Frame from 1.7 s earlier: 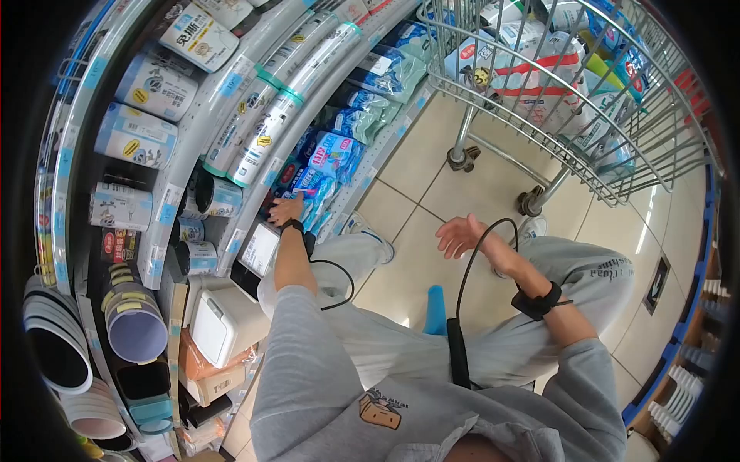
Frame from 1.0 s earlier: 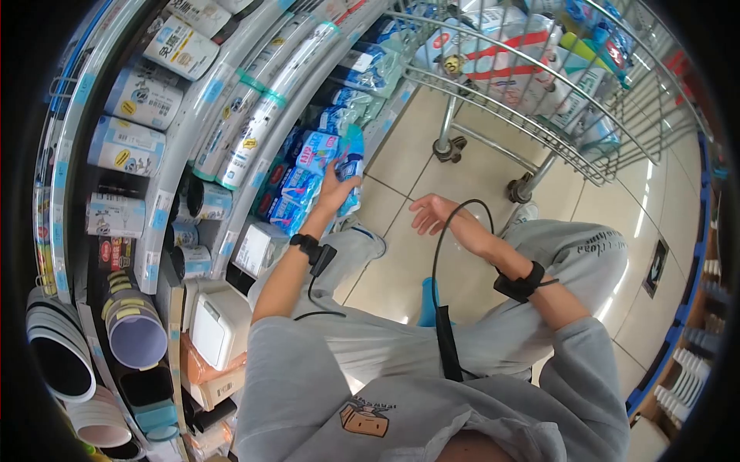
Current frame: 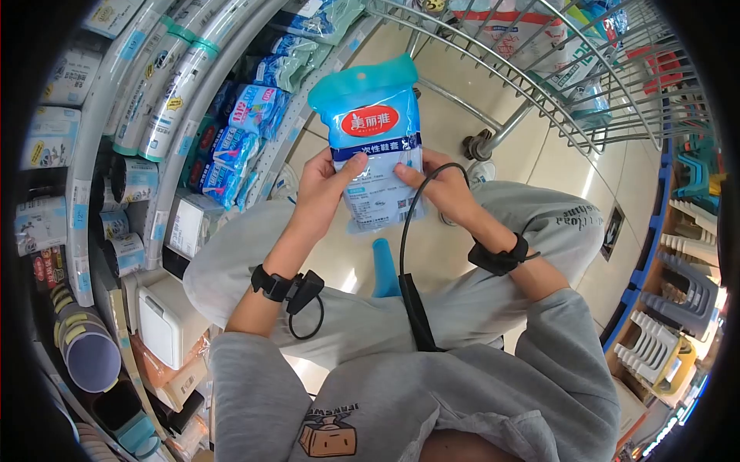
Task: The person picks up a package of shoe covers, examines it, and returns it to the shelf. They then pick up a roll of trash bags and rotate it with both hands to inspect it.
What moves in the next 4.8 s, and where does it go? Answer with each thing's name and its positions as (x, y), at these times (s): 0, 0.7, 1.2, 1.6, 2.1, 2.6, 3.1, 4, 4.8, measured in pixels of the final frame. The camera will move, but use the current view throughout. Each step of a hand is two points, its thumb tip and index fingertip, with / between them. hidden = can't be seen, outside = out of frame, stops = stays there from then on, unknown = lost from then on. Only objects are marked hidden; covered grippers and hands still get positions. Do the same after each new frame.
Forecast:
blue package of shoe covers: (373, 144) (381, 146) (390, 155) (385, 158) (389, 165) (387, 175) (384, 181) (370, 168) (375, 141)
left hand: (362, 157)/(365, 150) (379, 169)/(376, 157) (358, 154)/(377, 164) (359, 151)/(373, 153) (373, 166)/(374, 160) (364, 157)/(372, 159) (365, 159)/(369, 159) (344, 144)/(348, 149) (368, 167)/(367, 157)

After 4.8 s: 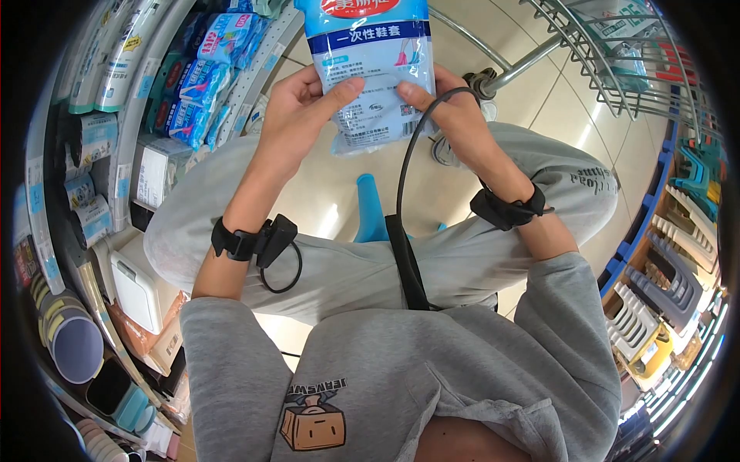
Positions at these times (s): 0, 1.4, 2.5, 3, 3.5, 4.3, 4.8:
blue package of shoe covers: (370, 55) (379, 40) (380, 40) (377, 33) stops
left hand: (359, 86)/(358, 75) (364, 95)/(355, 74) (339, 83)/(346, 76) (332, 83)/(339, 73) (339, 83)/(341, 71) (337, 87)/(337, 82) (334, 87)/(336, 85)

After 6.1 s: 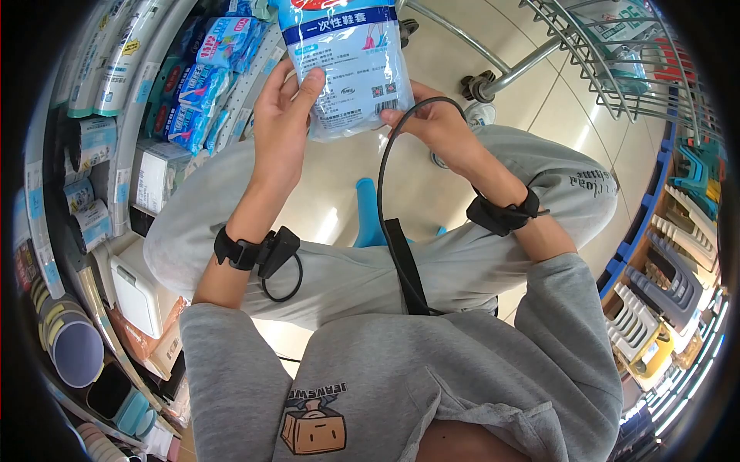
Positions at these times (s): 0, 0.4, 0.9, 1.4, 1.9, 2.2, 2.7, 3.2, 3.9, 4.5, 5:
blue package of shoe covers: (345, 49) (372, 54) (343, 75) (248, 87) (217, 96) (188, 101) stops
left hand: (318, 69)/(311, 58) (345, 86)/(332, 63) (347, 95)/(350, 78) (250, 82)/(247, 80) (199, 101)/(209, 98) (213, 120)/(224, 122) (289, 54)/(306, 51) (161, 204)/(166, 193) (194, 197)/(210, 187) (231, 200)/(231, 189) (81, 202)/(86, 187)
right hand: (381, 112)/(375, 96) (400, 84)/(392, 69) (406, 82)/(377, 94) (420, 68)/(389, 88) (439, 67)/(400, 90) (431, 69)/(394, 94) (423, 71)/(387, 101) (472, 64)/(426, 82) (580, 44)/(541, 9) (566, 44)/(532, 15) (571, 49)/(533, 31)

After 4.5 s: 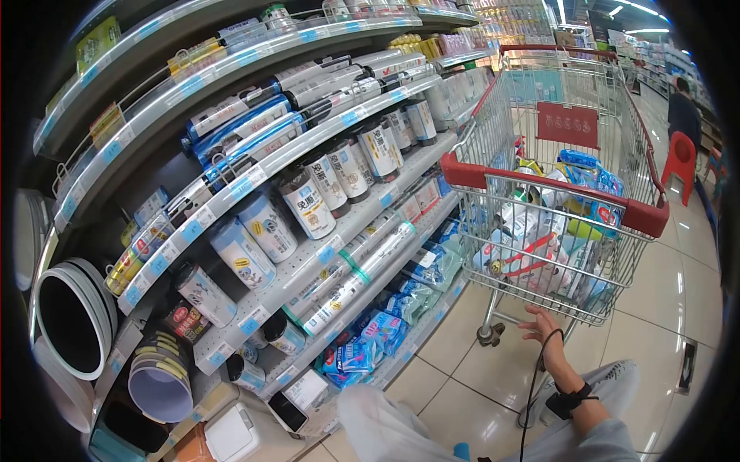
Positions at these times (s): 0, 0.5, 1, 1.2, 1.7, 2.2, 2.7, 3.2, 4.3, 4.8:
left hand: (356, 430)/(357, 425) (302, 358)/(305, 355) (197, 173)/(183, 166) (208, 152)/(190, 155) (215, 144)/(198, 151) (209, 133)/(192, 136) (199, 121)/(190, 127) (210, 123)/(191, 127) (187, 53)/(169, 48) (201, 39)/(177, 50)
right hand: (541, 315)/(529, 308) (546, 314)/(532, 316) (542, 321)/(527, 330) (543, 324)/(528, 333) (538, 327)/(522, 337) (529, 330)/(513, 342) (527, 332)/(511, 344) (525, 333)/(510, 345) (520, 337)/(506, 351) (514, 336)/(498, 355)

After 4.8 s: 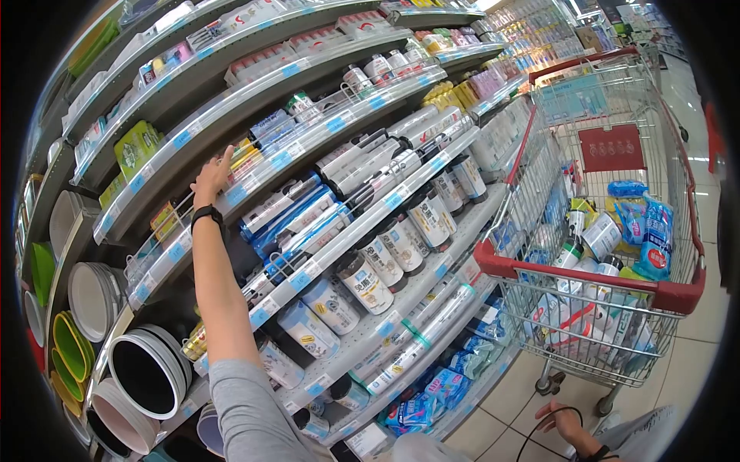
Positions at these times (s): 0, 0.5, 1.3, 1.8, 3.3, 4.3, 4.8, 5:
yellow roll of trash bags: (240, 151) (240, 151) (240, 151) (232, 152) (231, 152) (210, 151) (372, 258) (503, 360)
left hand: (233, 149)/(215, 155) (232, 142)/(214, 155) (220, 144)/(211, 157) (201, 143)/(210, 159) (215, 154)/(208, 153) (190, 160)/(185, 154) (333, 281)/(327, 256) (479, 369)/(477, 346)
right hand: (555, 399)/(541, 416) (550, 404)/(535, 423) (559, 400)/(543, 418) (558, 402)/(543, 420) (553, 407)/(540, 424) (539, 417)/(529, 427) (546, 423)/(559, 397) (549, 423)/(566, 385)

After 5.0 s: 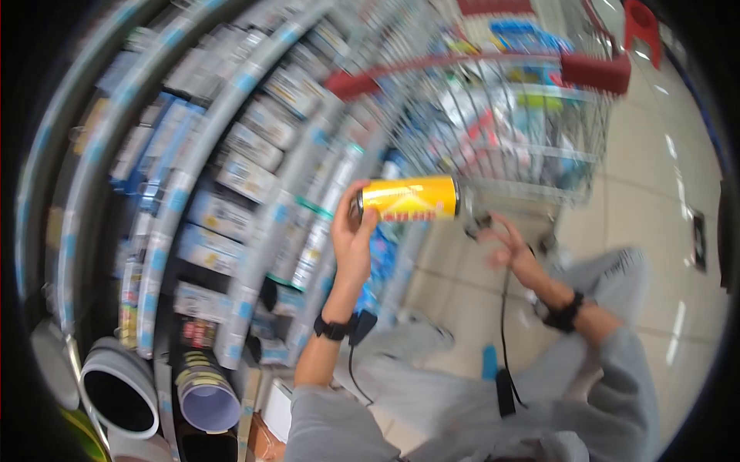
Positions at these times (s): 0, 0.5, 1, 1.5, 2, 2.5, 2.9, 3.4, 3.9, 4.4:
yellow roll of trash bags: (408, 200) (465, 265) (460, 274) (468, 275) (470, 284) (475, 278) (472, 302) (475, 311) (446, 293) (456, 288)
left hand: (374, 207)/(364, 184) (435, 272)/(432, 259) (431, 292)/(427, 281) (432, 292)/(431, 280) (434, 299)/(434, 293) (436, 292)/(434, 276) (446, 331)/(443, 276) (473, 342)/(451, 282) (460, 304)/(425, 278) (413, 285)/(414, 278)
right hand: (492, 260)/(494, 215) (471, 276)/(472, 247) (465, 275)/(465, 256) (473, 266)/(473, 259) (473, 274)/(473, 266) (476, 262)/(473, 258) (470, 271)/(465, 273) (465, 292)/(464, 281) (456, 311)/(450, 282) (470, 269)/(455, 274)

